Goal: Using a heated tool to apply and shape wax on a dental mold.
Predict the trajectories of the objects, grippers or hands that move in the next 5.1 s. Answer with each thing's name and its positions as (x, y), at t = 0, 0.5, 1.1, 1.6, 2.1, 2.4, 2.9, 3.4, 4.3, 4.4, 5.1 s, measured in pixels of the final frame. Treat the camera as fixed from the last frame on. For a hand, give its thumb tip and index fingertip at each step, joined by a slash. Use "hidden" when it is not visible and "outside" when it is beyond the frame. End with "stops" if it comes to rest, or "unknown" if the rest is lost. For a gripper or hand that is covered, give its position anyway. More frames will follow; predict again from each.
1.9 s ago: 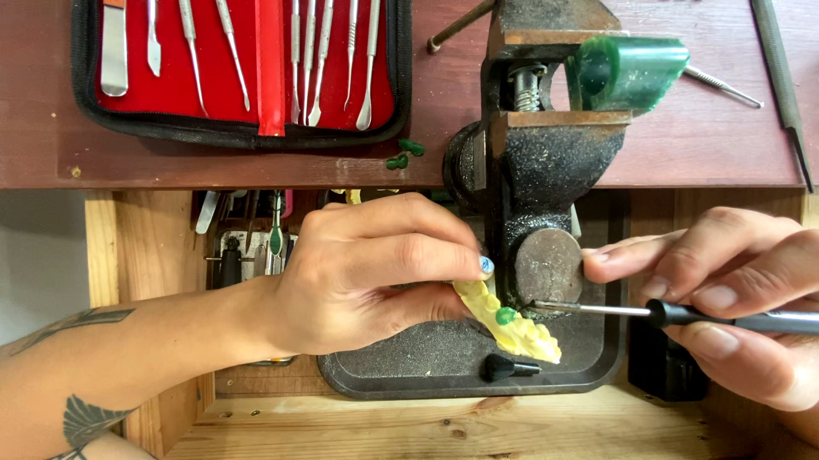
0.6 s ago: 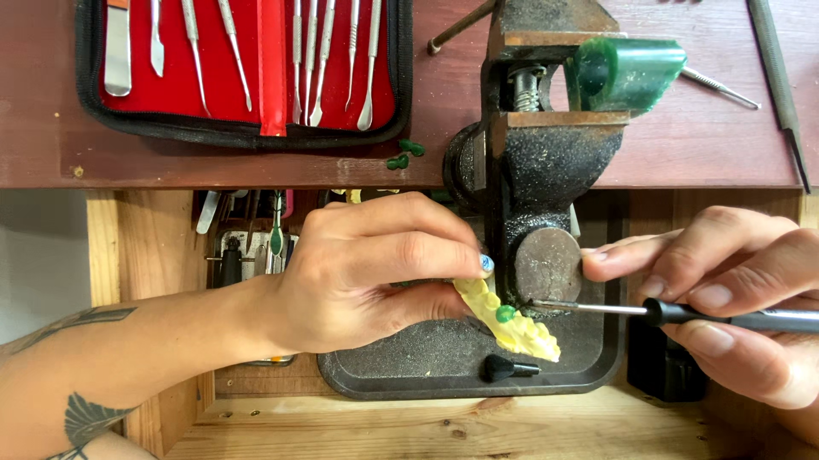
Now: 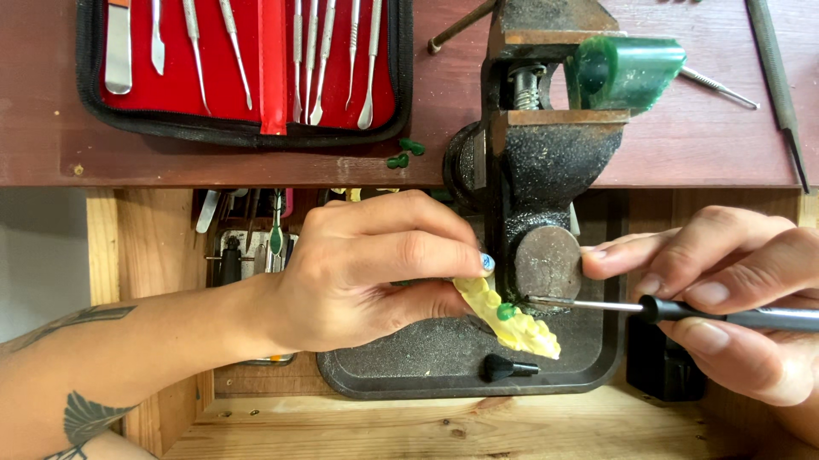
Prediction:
heated wax pen with black handle: (673, 310) (686, 304) (683, 310) (786, 164) (762, 145) stops
left hand: (472, 306)/(481, 269) (477, 308)/(497, 278) (462, 281)/(504, 287) (482, 313)/(494, 276) (478, 307)/(501, 274) stops
right hand: (697, 326)/(707, 300) (719, 317)/(722, 292) (704, 323)/(715, 295) (817, 175)/outside (772, 157)/(788, 137) (765, 156)/(789, 135) stops

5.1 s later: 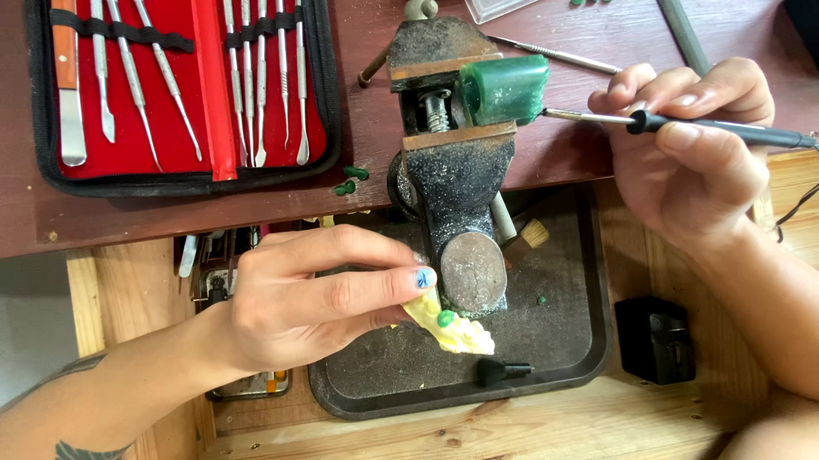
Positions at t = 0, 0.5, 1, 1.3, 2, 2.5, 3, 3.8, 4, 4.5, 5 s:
yellow dental mold with green wax: (444, 326) (443, 330) (438, 335) (435, 333) (428, 331) stops
heated wax pen with black handle: (664, 124) (672, 127) (631, 322) (612, 309) (598, 309) (595, 308) (594, 307) (592, 304) stops
left hand: (408, 310)/(419, 279) (405, 315)/(416, 284) (403, 318)/(424, 287) (405, 318)/(417, 285) (394, 314)/(410, 286) stops
right hand: (668, 139)/(686, 116) (680, 142)/(696, 117) (656, 328)/(662, 308) (639, 315)/(634, 293) (625, 317)/(617, 291) (625, 313)/(610, 284) (623, 315)/(610, 286) (621, 312)/(607, 286) stops

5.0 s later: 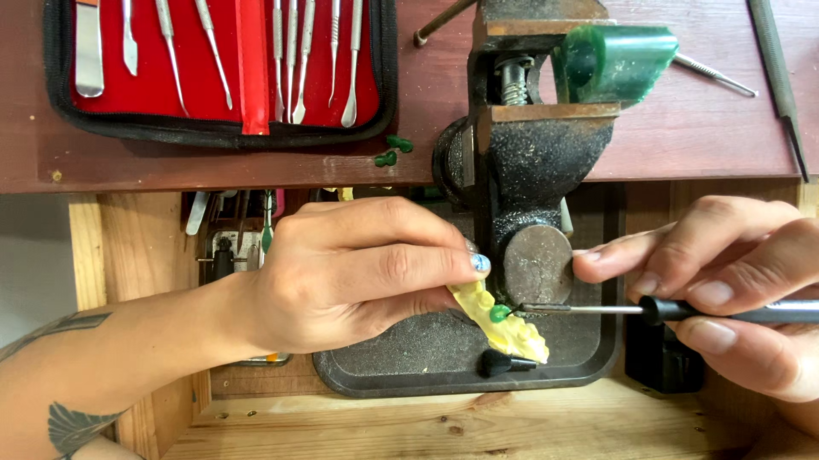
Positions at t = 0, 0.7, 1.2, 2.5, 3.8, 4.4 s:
heated wax pen with black handle: (673, 310) (672, 307) (669, 307) (674, 301) (755, 192) (759, 124)
left hand: (453, 301)/(476, 265) (459, 297)/(474, 260) (456, 297)/(475, 262) (456, 299)/(475, 261) (464, 306)/(477, 266) (466, 318)/(478, 270)
right hand: (698, 322)/(709, 297) (702, 323)/(709, 294) (700, 318)/(707, 293) (696, 311)/(711, 287) (773, 194)/(781, 177) (774, 136)/(783, 112)

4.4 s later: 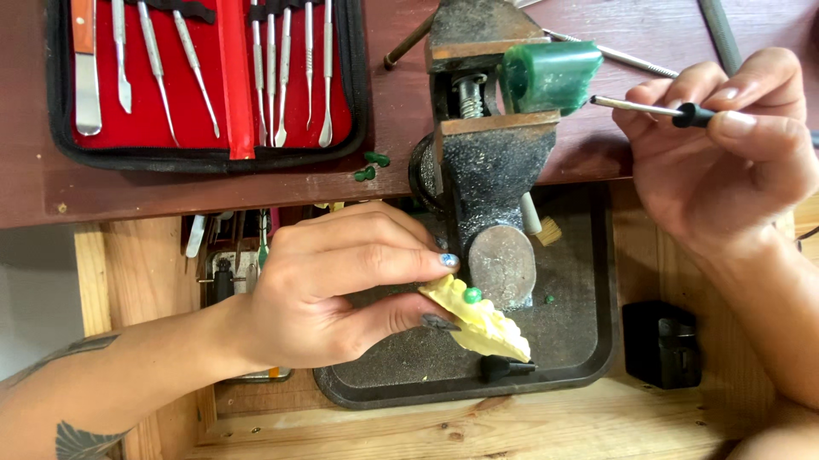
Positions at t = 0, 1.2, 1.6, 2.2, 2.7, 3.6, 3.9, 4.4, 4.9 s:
heated wax pen with black handle: (706, 119) (705, 112) (705, 112) (705, 110) (706, 109) (704, 110) (704, 110) (703, 108) (729, 119)
left hand: (437, 313)/(446, 268) (437, 299)/(455, 260) stops
right hand: (721, 129)/(727, 106) (715, 121)/(728, 103) (719, 122)/(727, 102) (718, 119)/(730, 102) (718, 117)/(730, 100) (715, 119)/(727, 101) (716, 116)/(729, 102) (715, 116)/(727, 102) (741, 128)/(751, 103)

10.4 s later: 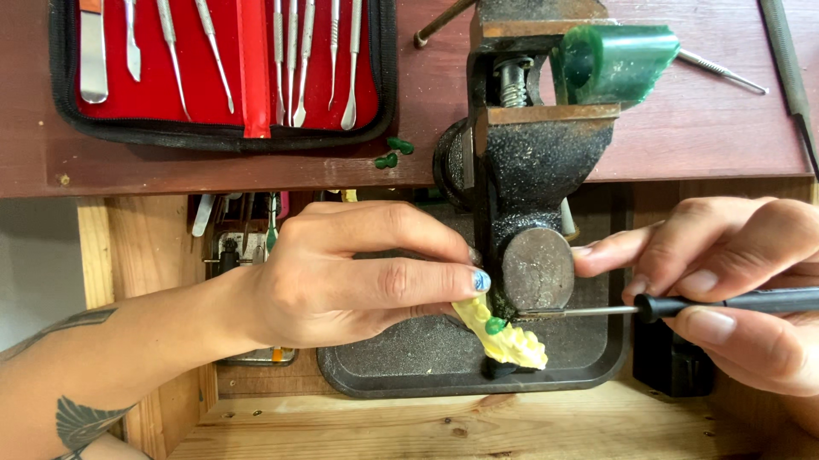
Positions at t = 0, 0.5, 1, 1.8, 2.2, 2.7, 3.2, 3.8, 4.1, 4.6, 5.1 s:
right hand: (698, 315)/(703, 291) (700, 321)/(701, 294) (694, 314)/(703, 290) (700, 321)/(705, 292) (688, 324)/(696, 295) (690, 323)/(703, 296) (685, 322)/(700, 299) stops

